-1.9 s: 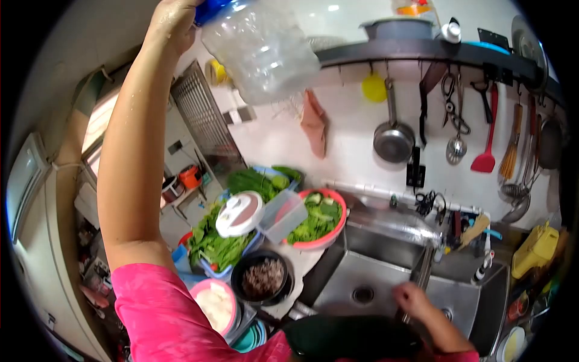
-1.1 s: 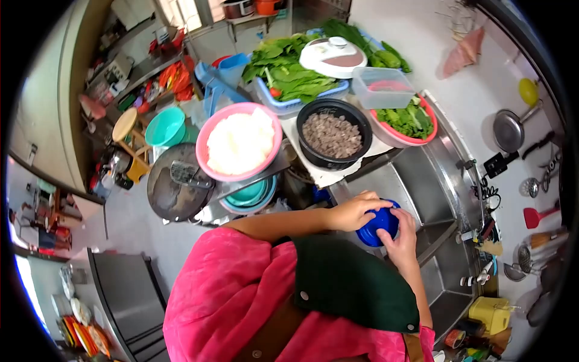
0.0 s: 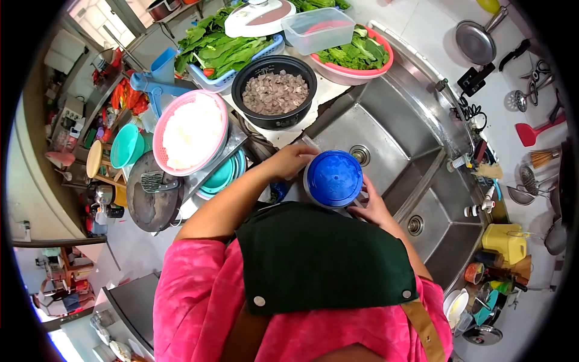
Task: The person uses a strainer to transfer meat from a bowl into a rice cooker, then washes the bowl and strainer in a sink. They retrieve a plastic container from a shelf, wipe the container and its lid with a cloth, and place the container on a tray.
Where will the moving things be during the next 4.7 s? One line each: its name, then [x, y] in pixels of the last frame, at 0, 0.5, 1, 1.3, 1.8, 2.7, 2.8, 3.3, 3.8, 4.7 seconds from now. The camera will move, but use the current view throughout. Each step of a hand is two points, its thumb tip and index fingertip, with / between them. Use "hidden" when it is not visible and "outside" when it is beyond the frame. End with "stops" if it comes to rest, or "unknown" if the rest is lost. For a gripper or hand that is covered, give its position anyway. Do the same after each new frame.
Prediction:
clear plastic jar with blue lid: [333, 181] [290, 175] [187, 290] [179, 359] outside outside outside outside outside outside
left hand: [313, 159]/[319, 153] [273, 200]/[259, 165] [198, 310]/[166, 298] outside outside outside outside outside outside outside
right hand: [349, 207]/[359, 175] [321, 188]/[313, 170] [207, 277]/[199, 262] [191, 349]/[178, 342] outside unknown

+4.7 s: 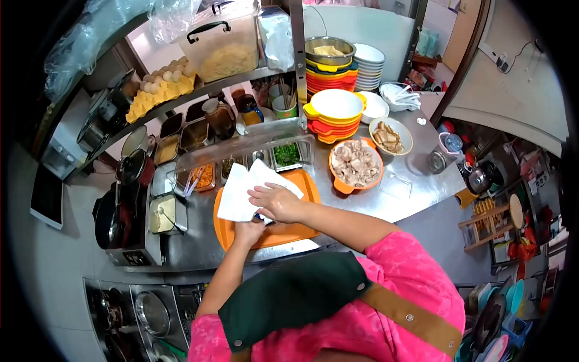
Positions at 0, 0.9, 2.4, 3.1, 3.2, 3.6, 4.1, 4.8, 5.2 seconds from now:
clear plastic jar with blue lid: [263, 218] [274, 211] [273, 211] [283, 208] [283, 210] [283, 226] [280, 212] [282, 209] [290, 202]
white paper towel: [253, 188] [289, 186] [237, 190] [275, 160] [272, 162] [274, 191] [299, 132] [263, 174] [295, 165]
left hand: [270, 222]/[256, 200] [282, 214]/[260, 180] [256, 203]/[250, 192] [268, 203]/[268, 197] [267, 202]/[268, 195] [253, 197]/[260, 193] [287, 232]/[290, 223] [287, 227]/[289, 218] [291, 218]/[295, 186]
right hand: [262, 213]/[255, 200] [287, 206]/[287, 193] [252, 195]/[250, 191] [285, 182]/[281, 176] [282, 186]/[277, 179] [278, 220]/[277, 217] [316, 156]/[312, 145] [282, 187]/[275, 180] [309, 190]/[304, 183]

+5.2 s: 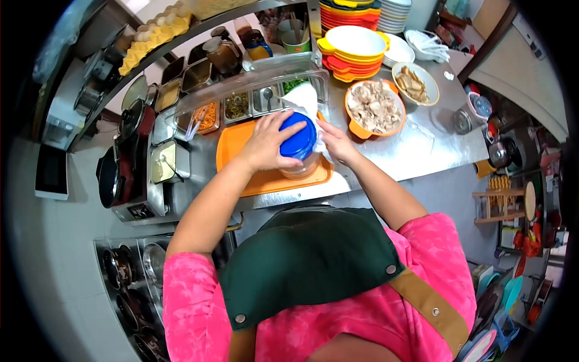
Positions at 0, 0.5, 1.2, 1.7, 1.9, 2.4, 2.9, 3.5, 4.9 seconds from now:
clear plastic jar with blue lid: [297, 144] [298, 141] [290, 147] [273, 148] [272, 133] [265, 153] [263, 152] [266, 135] [261, 135]
white paper towel: [305, 102] [335, 102] [302, 125] [302, 152] [301, 161] [233, 150] [260, 151] [253, 135] [270, 166]
left hand: [297, 162]/[303, 125] [302, 159]/[292, 115] [300, 157]/[279, 117] [285, 178]/[245, 121] [278, 180]/[276, 142] [236, 151]/[228, 139] [257, 154]/[266, 145] [263, 149]/[259, 135] [276, 156]/[270, 145]
right hand: [320, 131]/[315, 123] [338, 118]/[337, 110] [311, 157]/[309, 151] [298, 130]/[288, 127] [304, 144]/[296, 138] [293, 160]/[273, 135] [286, 162]/[274, 125] [298, 140]/[264, 110] [261, 147]/[275, 107]

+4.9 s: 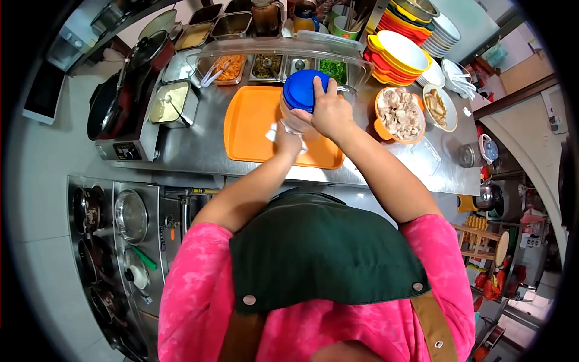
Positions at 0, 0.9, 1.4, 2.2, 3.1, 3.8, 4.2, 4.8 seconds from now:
clear plastic jar with blue lid: [303, 101] [332, 102] [332, 108] [325, 140] [307, 117] [264, 130] [267, 115] [262, 124]
white paper towel: [284, 137] [372, 137] [323, 67] [333, 90] [291, 171] [306, 141] [318, 131] [315, 130]
left hand: [294, 129]/[290, 116] [338, 136]/[346, 130] [325, 85]/[321, 73] [311, 164]/[328, 118] [307, 124]/[292, 85] [238, 140]/[216, 120] [247, 129]/[227, 94] [264, 153]/[220, 107]
right hand: [296, 113]/[322, 80] [368, 143]/[370, 135] [324, 82]/[323, 77] [312, 107]/[308, 107] [296, 164]/[295, 162] [297, 103]/[281, 119] [318, 98]/[301, 116] [312, 107]/[319, 92]

